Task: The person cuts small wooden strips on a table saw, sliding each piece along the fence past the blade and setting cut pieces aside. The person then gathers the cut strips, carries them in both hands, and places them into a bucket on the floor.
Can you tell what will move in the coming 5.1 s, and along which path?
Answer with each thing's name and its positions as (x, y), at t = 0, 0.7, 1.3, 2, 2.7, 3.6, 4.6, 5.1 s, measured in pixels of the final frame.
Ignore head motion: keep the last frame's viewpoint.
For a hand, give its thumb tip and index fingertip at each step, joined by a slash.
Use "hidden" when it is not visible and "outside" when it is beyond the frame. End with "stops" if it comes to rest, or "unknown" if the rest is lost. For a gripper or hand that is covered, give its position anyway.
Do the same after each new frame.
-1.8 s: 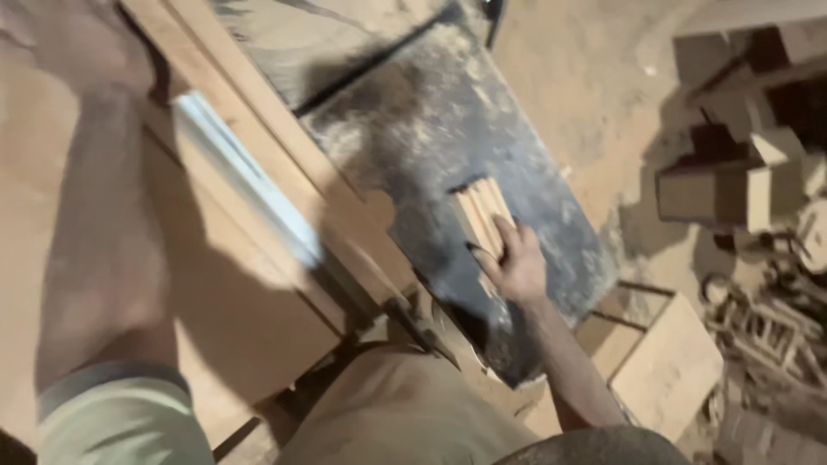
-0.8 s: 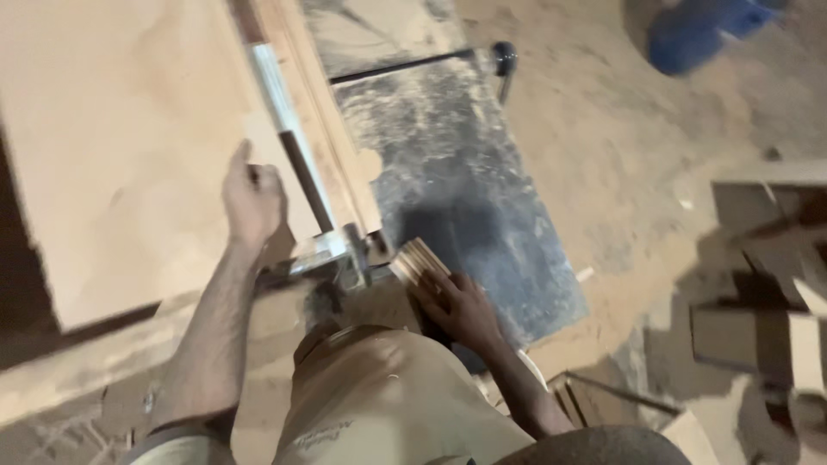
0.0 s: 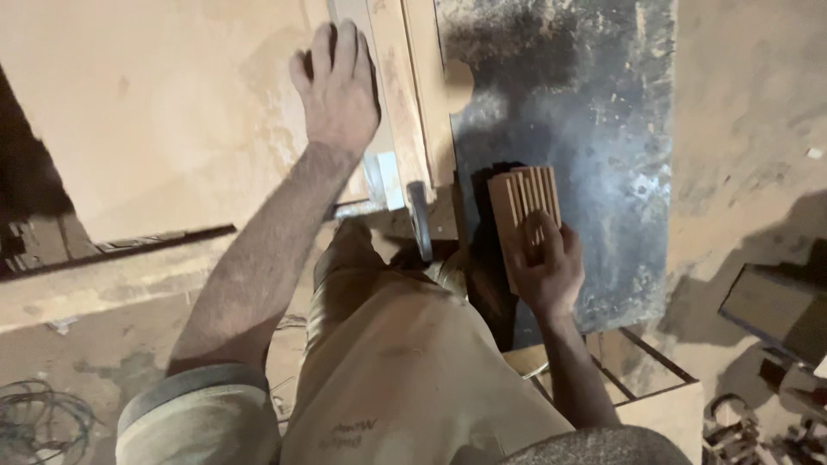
small stack of wooden strips: (527, 222) (522, 214) (541, 154) (547, 168) (541, 162) (519, 177) (533, 145) (536, 146)
pale wooden strip: (357, 78) outside outside outside hidden hidden hidden hidden
pale wooden strip: hidden hidden hidden (341, 80) (361, 51) outside outside hidden
reddish-brown wooden strip: hidden hidden hidden hidden hidden hidden (374, 106) (369, 64)
left hand: (356, 78)/(352, 32) outside (536, 159)/(520, 128) (332, 54)/(303, 4) (362, 40)/outside outside (362, 83)/(343, 49) (371, 63)/(359, 28)
right hand: (512, 240)/(540, 213) (503, 237)/(542, 206) (508, 188)/(563, 159) (523, 202)/(533, 191) (508, 216)/(532, 196) (494, 231)/(523, 207) (510, 195)/(525, 170) (513, 202)/(531, 177)

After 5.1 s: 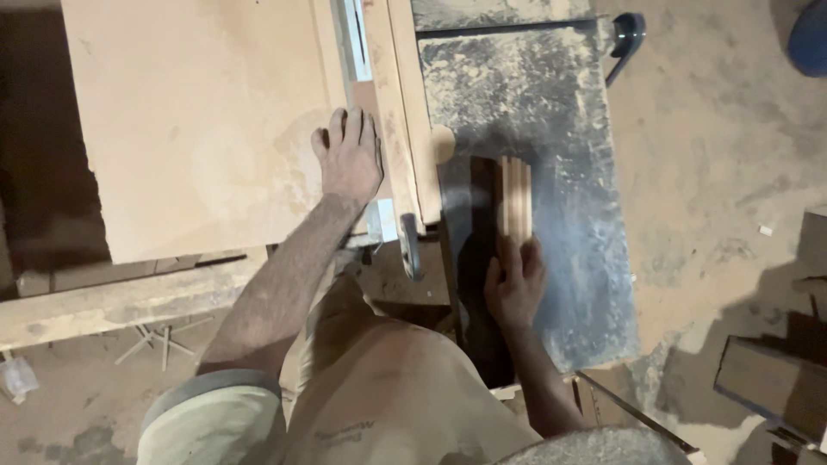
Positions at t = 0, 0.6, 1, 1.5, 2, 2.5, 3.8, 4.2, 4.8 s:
small stack of wooden strips: (512, 211) (506, 241) (504, 236) (514, 221) (509, 210) (516, 213) (509, 229) (512, 196) (505, 192)
reddish-brown wooden strip: (371, 139) (344, 15) outside outside outside hidden hidden hidden hidden
pale wooden strip: hidden hidden hidden (490, 205) (371, 161) (373, 168) outside stops
left hand: (372, 142)/(365, 116) (348, 25)/outside outside (489, 208)/(476, 206) (351, 133)/(344, 128) (377, 154)/(364, 128) (424, 33)/(408, 34) (510, 207)/(484, 207) (357, 144)/(343, 119)
right hand: (495, 261)/(509, 237) (499, 286)/(515, 263) (484, 288)/(507, 262) (477, 274)/(508, 240) (487, 255)/(506, 226) (494, 259)/(511, 230) (491, 278)/(511, 255) (491, 251)/(508, 223) (495, 239)/(502, 218)

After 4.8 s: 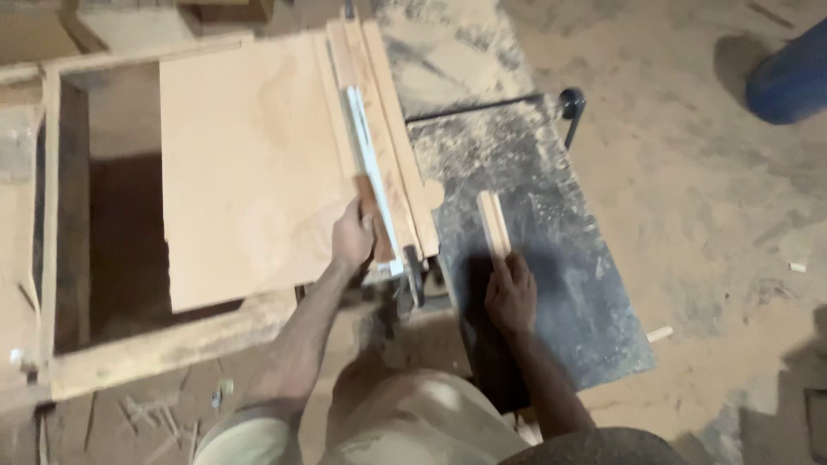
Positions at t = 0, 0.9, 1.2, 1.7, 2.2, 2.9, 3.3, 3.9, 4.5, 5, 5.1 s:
small stack of wooden strips: (496, 232) (500, 265) (498, 261) (464, 243) (468, 265) (490, 275) (490, 294) (507, 281) (495, 267) (499, 276) (500, 277)
reddish-brown wooden strip: (375, 220) (362, 149) (351, 84) (344, 59) (344, 59) hidden hidden hidden hidden hidden hidden
pale wooden strip: hidden hidden hidden hidden (410, 261) (375, 195) (361, 140) (338, 58) (343, 64) hidden hidden
pale wooden strip: hidden hidden hidden hidden hidden hidden hidden hidden (375, 226) (380, 218) (376, 207)
left hand: (369, 209)/(358, 192) (362, 151)/(357, 129) (354, 82)/(345, 62) (453, 235)/(453, 204) (411, 257)/(392, 223) (383, 202)/(376, 185) (367, 151)/(360, 133) (363, 82)/(367, 77) (392, 234)/(373, 217) (385, 218)/(380, 199) (382, 208)/(376, 189)
right hand: (496, 275)/(498, 254) (505, 301)/(511, 281) (500, 296)/(509, 275) (464, 291)/(480, 278) (472, 313)/(480, 295) (494, 310)/(497, 291) (499, 329)/(503, 309) (503, 305)/(507, 296) (494, 302)/(501, 283) (501, 309)/(505, 291) (501, 312)/(506, 294)

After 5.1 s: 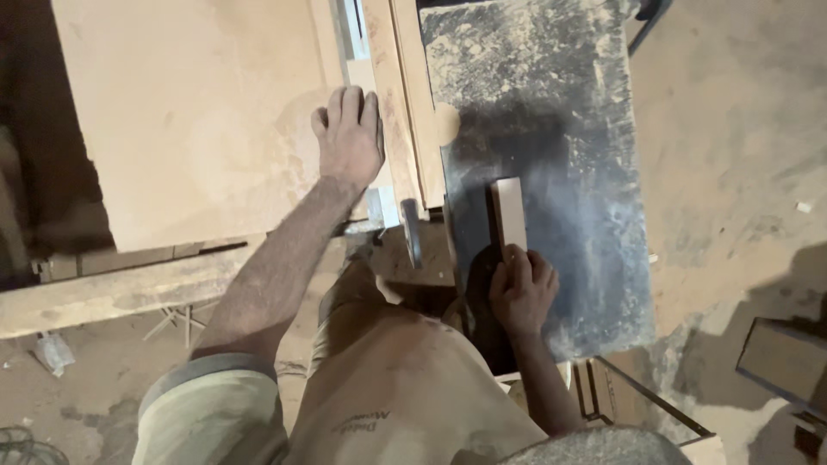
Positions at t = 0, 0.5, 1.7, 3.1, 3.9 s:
small stack of wooden strips: (509, 226) (514, 245) hidden hidden hidden
pale wooden strip: (368, 123) (352, 36) outside hidden hidden
pale wooden strip: hidden hidden (379, 148) outside outside
pale wooden strip: hidden hidden (521, 216) (518, 238) (390, 145)
left hand: (375, 124)/(370, 96) (357, 30)/outside (396, 159)/(371, 124) outside (394, 152)/(384, 119)
right hand: (503, 265)/(513, 247) (506, 281)/(521, 259) (503, 254)/(516, 238) (511, 272)/(529, 252) (449, 228)/(460, 210)

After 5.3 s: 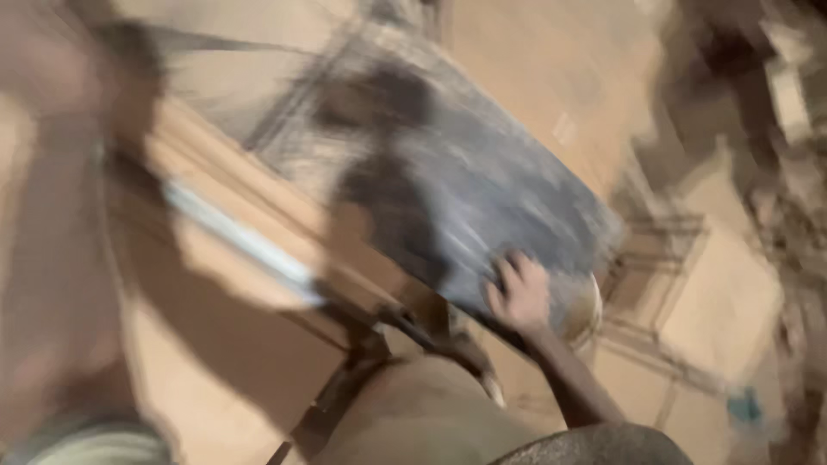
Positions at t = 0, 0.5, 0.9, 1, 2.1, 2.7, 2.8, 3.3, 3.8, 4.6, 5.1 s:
large bundle of wooden strips: hidden (524, 294) (524, 294) (524, 294) (524, 298) (520, 288) (516, 290) (531, 289) (583, 295) (622, 322) (557, 272)
right hand: (488, 280)/(497, 259) (468, 318)/(479, 299) (563, 358)/(569, 351) (565, 351)/(569, 343) (536, 282)/(520, 293) (529, 288)/(523, 285) (523, 290)/(519, 290) (545, 295)/(537, 278) (596, 308)/(591, 286) (637, 351)/(611, 305) (535, 288)/(566, 251)

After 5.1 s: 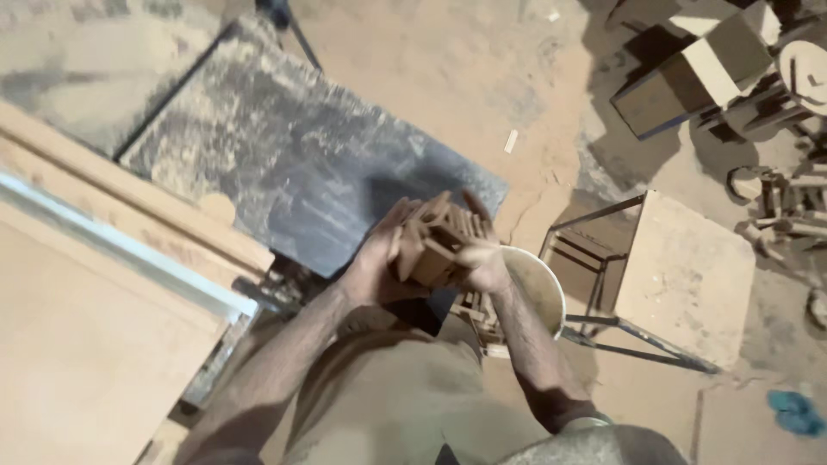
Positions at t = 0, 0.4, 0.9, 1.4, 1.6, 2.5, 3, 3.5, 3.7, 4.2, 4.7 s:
large bundle of wooden strips: (437, 242) (417, 227) (413, 260) (396, 262) (396, 257) (386, 257) (393, 286) (398, 284) (403, 279) (405, 269) (400, 245)
left hand: (410, 229)/(417, 206) (411, 284)/(395, 204) (411, 309)/(382, 224) (400, 304)/(362, 236) (398, 295)/(362, 232) (392, 298)/(361, 227) (364, 272)/(383, 248) (384, 308)/(375, 246) (387, 306)/(372, 242) (390, 297)/(369, 241) (393, 281)/(366, 231)
right hand: (436, 268)/(435, 217) (423, 269)/(451, 199) (414, 297)/(390, 259) (419, 286)/(401, 229) (414, 287)/(404, 231) (430, 252)/(406, 236) (427, 297)/(411, 254) (445, 294)/(414, 273) (428, 317)/(403, 265) (420, 285)/(402, 268) (406, 303)/(407, 233)

